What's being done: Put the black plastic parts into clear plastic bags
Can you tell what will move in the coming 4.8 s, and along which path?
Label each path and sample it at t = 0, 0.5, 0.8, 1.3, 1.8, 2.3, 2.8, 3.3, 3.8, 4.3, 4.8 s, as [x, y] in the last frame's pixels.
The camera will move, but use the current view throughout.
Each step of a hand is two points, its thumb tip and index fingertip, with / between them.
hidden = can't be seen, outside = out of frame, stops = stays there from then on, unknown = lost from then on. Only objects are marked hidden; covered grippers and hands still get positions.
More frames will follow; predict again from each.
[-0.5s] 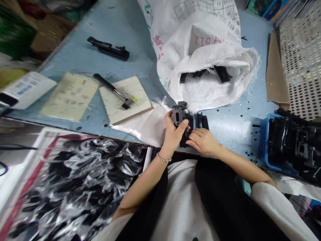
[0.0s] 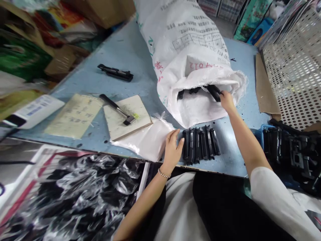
black plastic parts: hidden hidden hidden hidden hidden [185, 129] [180, 146] [180, 144] [176, 143] [176, 142] [172, 146]
black plastic parts: [214, 92] [194, 140] [180, 144] [173, 141] [186, 144] [186, 144] [186, 144] [186, 144] [186, 144] [186, 144] [193, 142]
black plastic parts: [188, 145] [188, 145] [188, 145] [188, 145] [188, 145] [188, 145] [188, 145] [188, 145] [188, 145] [188, 145] [204, 138]
black plastic parts: [201, 144] [201, 144] [201, 144] [201, 144] [201, 144] [201, 144] [201, 144] [201, 144] [201, 144] [221, 141] [225, 139]
black plastic parts: [213, 141] [213, 141] [213, 141] [213, 141] [213, 141] [213, 141] [213, 141] [213, 141] [213, 141] [230, 133] [235, 136]
left hand: [183, 139]/[181, 131] [196, 135]/[198, 130] [186, 136]/[186, 128] [175, 139]/[171, 128] [180, 142]/[178, 131] [182, 126]/[190, 118] unknown
right hand: [219, 90]/[217, 95] [201, 134]/[201, 129] [193, 139]/[194, 142] [191, 123]/[191, 123] [199, 89]/[200, 90] [198, 141]/[193, 152] [187, 127]/[190, 131] [179, 165]/[185, 164] [198, 106]/[197, 106] [225, 145]/[224, 133] [196, 157]/[194, 144]

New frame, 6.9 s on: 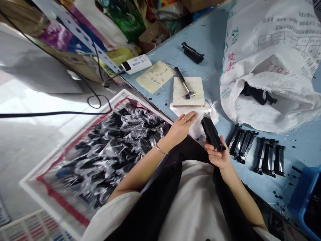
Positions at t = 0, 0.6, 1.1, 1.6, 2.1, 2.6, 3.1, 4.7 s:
black plastic parts: [212, 134] [205, 115] hidden hidden hidden hidden hidden hidden
black plastic parts: [236, 139] [236, 139] [236, 139] [236, 139] [236, 139] [229, 138] [229, 133] hidden
black plastic parts: [246, 145] [246, 145] [246, 145] [246, 145] [246, 145] [246, 145] [246, 145] [238, 139]
clear plastic bag: [200, 120] [205, 114] hidden hidden hidden hidden hidden hidden
left hand: [188, 124]/[201, 115] [204, 148]/[213, 139] unknown
right hand: [218, 135]/[204, 142] [209, 139]/[204, 132] [201, 143]/[198, 140] [227, 140]/[229, 132] [226, 143]/[239, 137] [227, 147]/[225, 134] [236, 142]/[226, 138] [238, 149]/[225, 142]

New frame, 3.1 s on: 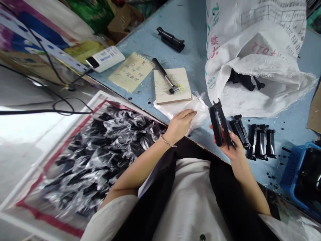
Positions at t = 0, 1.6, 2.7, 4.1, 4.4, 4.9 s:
black plastic parts: [241, 133] [229, 129] [199, 124] hidden hidden hidden
black plastic parts: [257, 141] [257, 141] [257, 141] [255, 137] [243, 136] [201, 108]
clear plastic bag: hidden [187, 113] [196, 111] hidden hidden hidden
left hand: [189, 118]/[197, 114] [120, 141]/[122, 144] [184, 112]/[192, 105] unknown
right hand: [227, 133]/[217, 130] [231, 139]/[217, 134] [204, 132]/[200, 134] [246, 148]/[261, 142] [239, 147]/[243, 141] [206, 121]/[203, 118]

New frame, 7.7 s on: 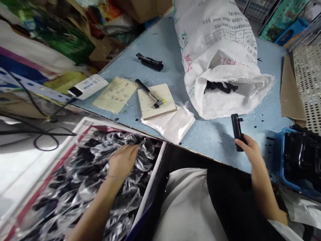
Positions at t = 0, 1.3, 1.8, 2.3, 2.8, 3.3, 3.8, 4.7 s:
black plastic parts: [238, 132] [184, 131] [181, 118] [73, 150] hidden hidden hidden hidden
clear plastic bag: [173, 125] [178, 121] [187, 118] [126, 124] [84, 184] [52, 230] [76, 197] hidden
right hand: [235, 138]/[235, 136] [197, 134]/[189, 140] [192, 132]/[195, 128] [158, 144]/[156, 141] [166, 141]/[168, 138] [172, 140]/[175, 138] [176, 143]/[177, 144] [230, 100]/[229, 103]

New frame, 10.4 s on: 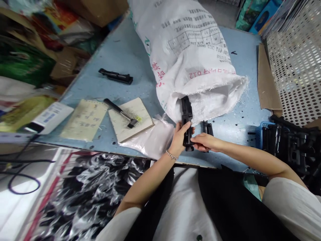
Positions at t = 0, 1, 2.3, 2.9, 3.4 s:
white woven sack: [191, 57] [191, 57] [191, 57] [180, 21] [176, 28]
black plastic parts: [188, 136] [203, 143] stops
black plastic parts: [186, 108] [189, 110] [195, 144] [192, 141] [192, 141]
left hand: [191, 122]/[187, 123] [192, 125]/[189, 119] [194, 129]/[197, 123] [171, 72]/[165, 69] [174, 74]/[171, 62]
right hand: [189, 138]/[195, 148] [190, 114]/[191, 113] [180, 90]/[179, 89] [210, 65]/[211, 62] [208, 51]/[206, 57]

